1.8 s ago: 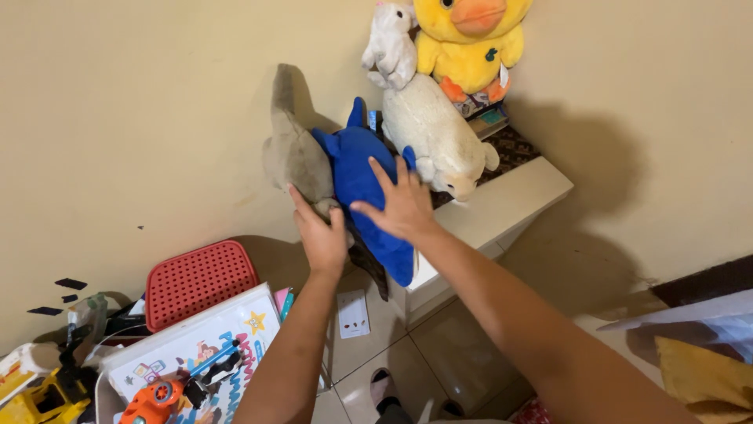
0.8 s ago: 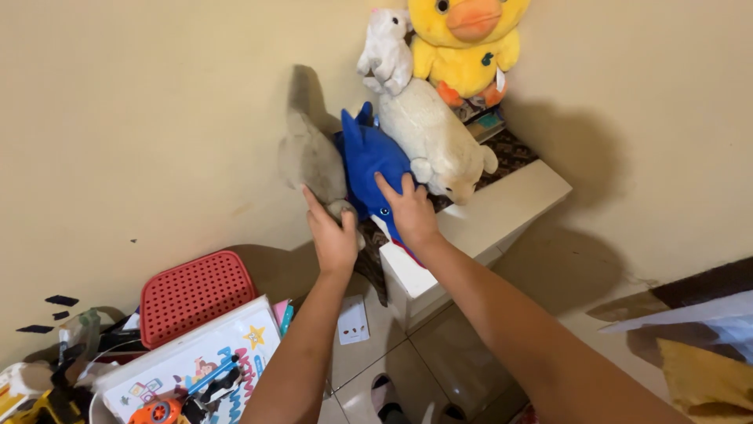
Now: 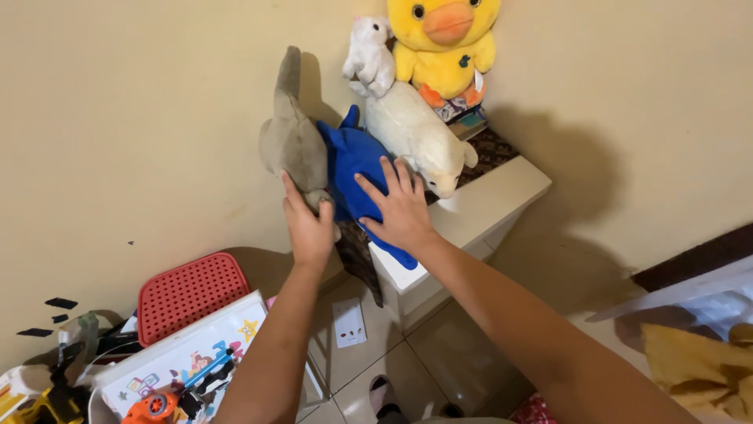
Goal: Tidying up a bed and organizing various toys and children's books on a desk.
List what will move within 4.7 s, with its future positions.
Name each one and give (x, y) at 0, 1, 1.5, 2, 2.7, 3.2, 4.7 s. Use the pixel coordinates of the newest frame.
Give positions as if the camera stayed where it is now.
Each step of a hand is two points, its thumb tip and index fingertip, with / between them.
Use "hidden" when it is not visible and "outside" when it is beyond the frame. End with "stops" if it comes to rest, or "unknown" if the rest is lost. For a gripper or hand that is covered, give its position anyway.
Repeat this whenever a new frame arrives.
grey kangaroo plush: (295, 148) (474, 137) (543, 128) (490, 88) (486, 74) (495, 65) (487, 86)
left hand: (326, 202)/(279, 171) (432, 195)/(422, 140) (471, 125)/(478, 109) (448, 110)/(453, 95) (462, 101)/(462, 69) (474, 81)/(486, 37) (438, 151)/(446, 127)
right hand: (363, 221)/(356, 174) (464, 185)/(449, 137) (528, 134)/(562, 94) (478, 106)/(509, 74) (478, 93)/(510, 72) (476, 86)/(508, 79) (459, 147)/(488, 99)

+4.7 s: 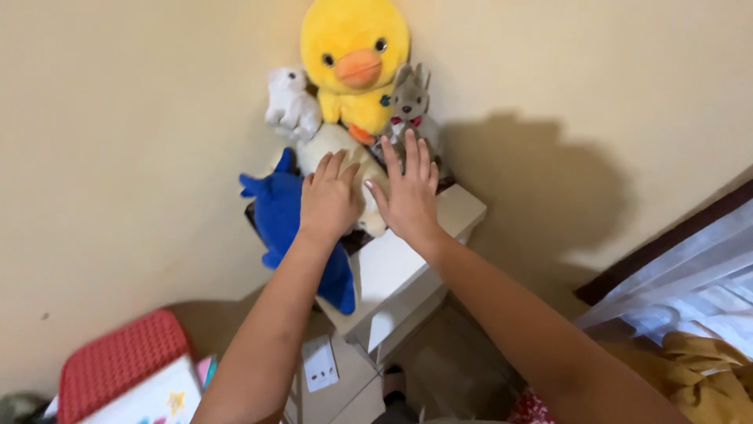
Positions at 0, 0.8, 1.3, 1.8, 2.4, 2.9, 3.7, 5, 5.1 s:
small white rabbit plush: (292, 104) (292, 104) (292, 100) (293, 100) (416, 128) (435, 174) (438, 186) stops
left hand: (351, 190)/(356, 166) (322, 224)/(319, 197) (306, 135)/(291, 107) (284, 107)/(279, 107) (395, 141)/(393, 134) (394, 169)/(398, 155) (400, 171)/(403, 165) (313, 221)/(314, 210) (294, 245)/(294, 233)
right hand: (369, 185)/(388, 138) (381, 186)/(401, 157) (366, 150)/(378, 125) (361, 141)/(375, 124) (410, 144)/(413, 116) (450, 191)/(433, 157) (445, 164)/(452, 162) (360, 215)/(324, 195) (338, 243)/(301, 224)

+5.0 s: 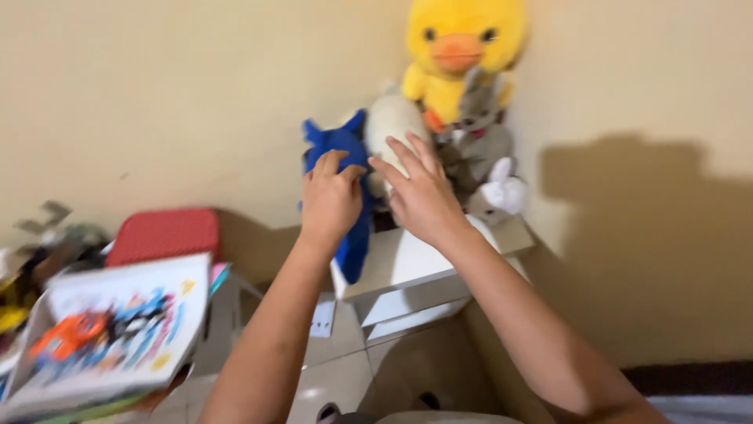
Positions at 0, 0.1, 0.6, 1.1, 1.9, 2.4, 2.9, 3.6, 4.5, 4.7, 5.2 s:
left hand: (355, 182)/(360, 173) (329, 196)/(333, 185) (91, 328)/(86, 313) outside outside outside outside outside outside outside outside
right hand: (398, 194)/(372, 161) (366, 211)/(339, 180) (116, 339)/(75, 312) outside outside outside outside outside outside outside outside

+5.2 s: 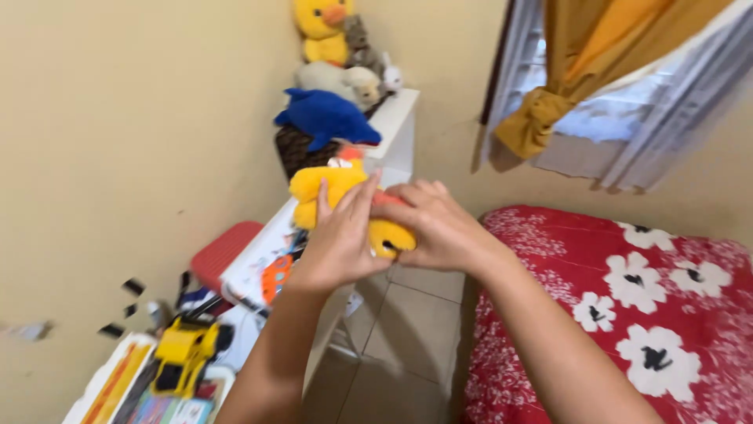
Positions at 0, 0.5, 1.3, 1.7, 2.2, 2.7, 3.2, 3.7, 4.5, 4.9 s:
small white rabbit plush: (391, 77) (391, 77) (391, 77) (392, 68) (392, 66) (382, 29) (381, 30) (373, 18) (353, 37) (355, 36)
yellow lion plush with orange mane: (353, 203) (429, 112) (424, 68) (426, 70) (423, 75) (401, 75) (398, 74) (403, 55) (397, 52) (392, 56)
left hand: (391, 261)/(381, 176) (428, 121)/(421, 84) (402, 68)/(398, 56) (400, 76)/(391, 56) (403, 75)/(400, 62) (391, 43)/(391, 22) (389, 41)/(387, 21) (382, 26)/(380, 9) (364, 46)/(360, 30) (366, 45)/(363, 28)
right hand: (398, 260)/(370, 211) (431, 128)/(460, 72) (417, 79)/(421, 66) (430, 78)/(429, 67) (427, 83)/(426, 76) (402, 85)/(409, 74) (394, 80)/(402, 70) (396, 69)/(409, 56) (391, 65)/(396, 41) (386, 56)/(389, 39)

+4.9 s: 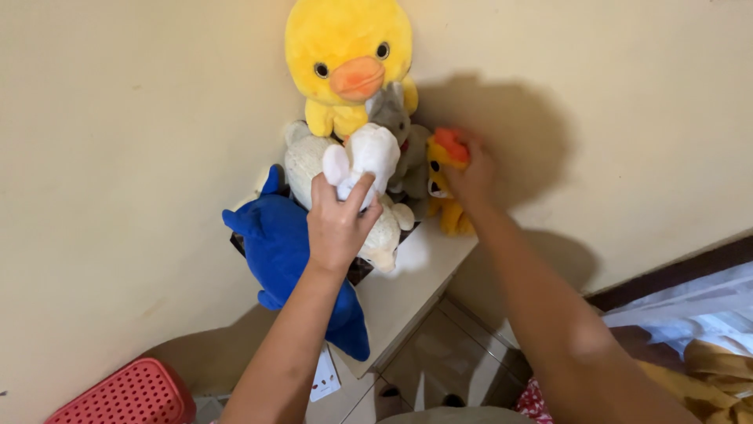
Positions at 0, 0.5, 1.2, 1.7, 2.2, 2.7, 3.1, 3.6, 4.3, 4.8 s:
blue dolphin plush: (285, 254) (285, 254) (285, 254) (285, 254) (285, 254) (308, 287) (313, 288) (310, 292) (302, 285) (307, 285)
small white rabbit plush: (365, 161) (370, 161) (356, 166) (314, 199) (282, 199) (277, 186) (279, 183) (268, 184) (272, 175) (276, 181)
yellow lion plush with orange mane: (449, 177) (456, 174) (473, 187) stops
left hand: (375, 201)/(372, 173) (379, 204)/(378, 175) (371, 205)/(352, 175) (312, 240)/(274, 205) (260, 229)/(238, 206) (275, 215)/(251, 195) (274, 220)/(258, 190) (265, 224)/(221, 223) (258, 226)/(236, 212) (272, 215)/(238, 186)
right hand: (443, 165)/(460, 134) (438, 175)/(455, 136) (387, 163)/(392, 142) (309, 178)/(330, 158) (270, 181)/(267, 180) (270, 152)/(274, 164) (270, 163)/(271, 165) (264, 206)/(273, 156) (273, 199)/(282, 163) (279, 212)/(285, 160)

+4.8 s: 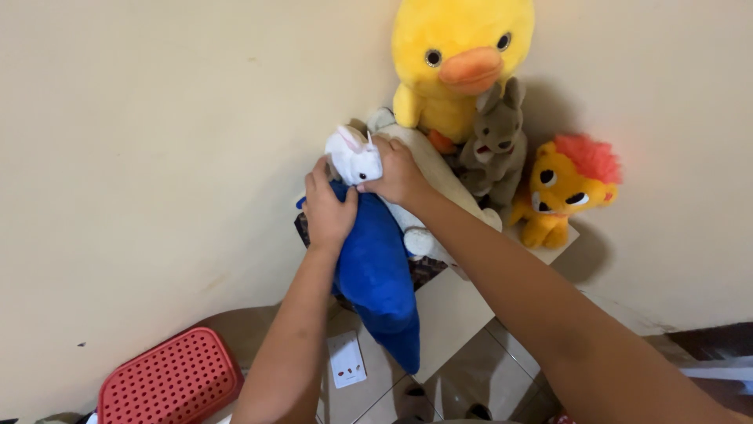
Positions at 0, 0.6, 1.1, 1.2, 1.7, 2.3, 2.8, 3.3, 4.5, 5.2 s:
blue dolphin plush: (374, 266) (374, 269) (354, 251) (354, 251) (354, 251) hidden hidden hidden hidden hidden
left hand: (354, 192)/(325, 158) (347, 202)/(323, 166) (323, 338)/(308, 320) (301, 391)/(284, 372) outside outside outside outside outside outside
right hand: (359, 189)/(371, 137) (379, 210)/(383, 157) (353, 363)/(340, 316) (325, 413)/(310, 367) outside outside outside outside outside outside

